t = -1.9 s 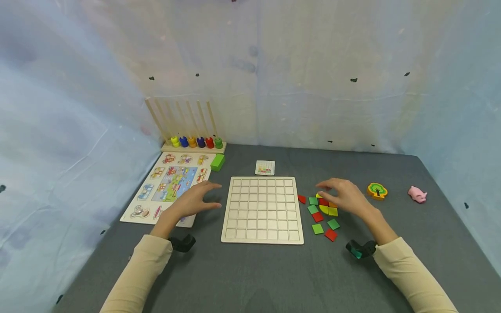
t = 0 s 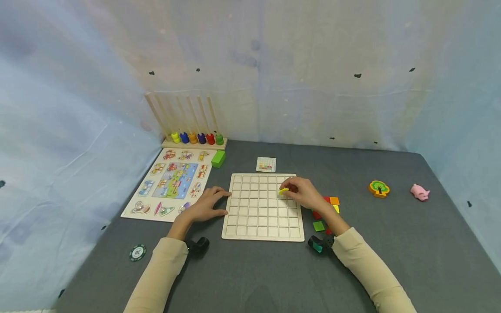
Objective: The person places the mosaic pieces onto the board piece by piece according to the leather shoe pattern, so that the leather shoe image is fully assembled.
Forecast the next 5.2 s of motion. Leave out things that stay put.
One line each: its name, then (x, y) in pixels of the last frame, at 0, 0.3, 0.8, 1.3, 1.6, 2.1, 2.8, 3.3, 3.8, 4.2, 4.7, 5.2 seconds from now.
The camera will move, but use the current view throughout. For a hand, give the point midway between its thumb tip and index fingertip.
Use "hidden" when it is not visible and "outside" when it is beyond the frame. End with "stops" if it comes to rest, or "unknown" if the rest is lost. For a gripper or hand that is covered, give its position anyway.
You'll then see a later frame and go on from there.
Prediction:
yellow quarter-circle tile: (283, 190) (252, 197) (243, 201) stops
yellow quarter-circle tile: (325, 207) (325, 207) (325, 207) (325, 207) (325, 207) (325, 207) (325, 207) (324, 206) (310, 204) (284, 200) (264, 201) (262, 201)
right hand: (278, 192) (249, 196) (239, 199) (239, 204) (241, 200) (280, 193) (323, 203) (321, 207) (308, 207) (281, 200) (260, 197) (258, 199)

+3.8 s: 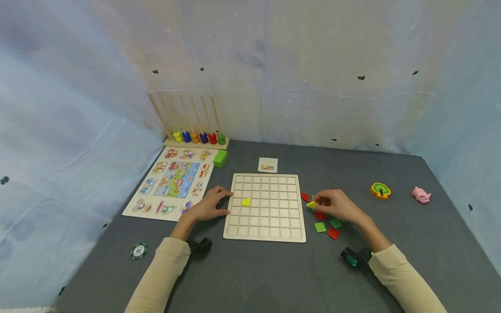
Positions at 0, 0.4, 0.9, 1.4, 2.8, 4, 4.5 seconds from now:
yellow quarter-circle tile: (312, 204) (286, 200) (266, 201) stops
right hand: (310, 207) (283, 200) (262, 197) (260, 199) (278, 200) (329, 200) (334, 203)

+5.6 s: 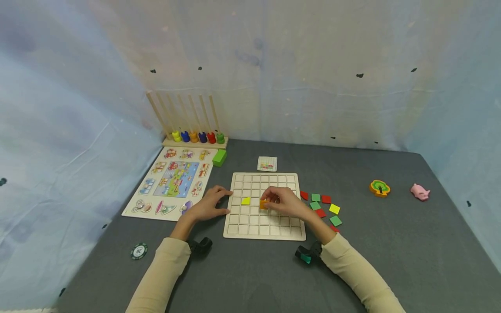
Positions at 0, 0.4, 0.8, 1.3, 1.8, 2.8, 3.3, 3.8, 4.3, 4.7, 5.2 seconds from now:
orange square tile: (264, 203) (246, 204) (244, 207) stops
yellow square tile: (334, 209) (334, 209) (334, 209) (334, 209) (334, 209) (335, 208) (333, 204) (308, 198) (270, 200) (255, 201) (252, 202)
right hand: (260, 204) (244, 204) (241, 207) (240, 212) (275, 198) (333, 209) (328, 207) (304, 201) (268, 202) (252, 200) (249, 201)

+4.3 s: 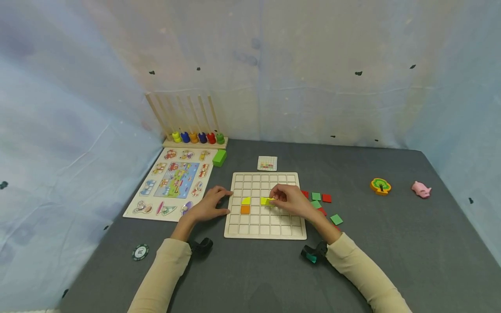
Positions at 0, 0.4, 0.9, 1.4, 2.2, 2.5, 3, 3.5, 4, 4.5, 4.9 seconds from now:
yellow square tile: (270, 200) (255, 201) (252, 202) (253, 203) (255, 209) stops
right hand: (267, 202) (252, 200) (249, 200) (251, 201) (255, 205) (269, 199) (294, 193) (316, 193) (324, 205) (329, 216) (330, 216)

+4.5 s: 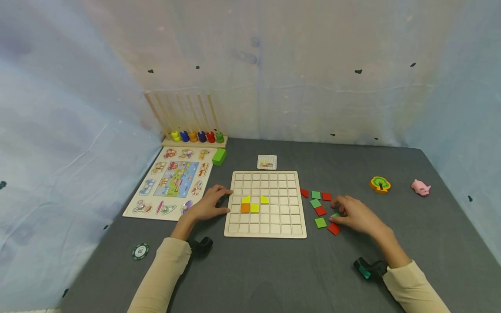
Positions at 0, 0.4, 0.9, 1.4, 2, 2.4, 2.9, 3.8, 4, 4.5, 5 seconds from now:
green square tile: (335, 216) (337, 212) (307, 205) (273, 209) (252, 216) (247, 217) stops
right hand: (329, 214) (330, 215) (301, 207) (269, 211) (246, 219) (244, 224) (242, 223) (264, 203) (273, 200) (300, 197) (316, 195)

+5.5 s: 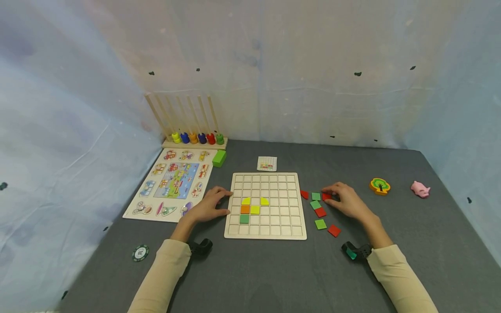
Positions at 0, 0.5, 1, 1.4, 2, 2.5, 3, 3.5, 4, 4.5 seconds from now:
red square tile: (326, 197) (320, 195) (276, 202) (257, 218) stops
right hand: (321, 196) (315, 195) (272, 205) (253, 222) (252, 224) (263, 212) (293, 202) (310, 207) (317, 210) (310, 211)

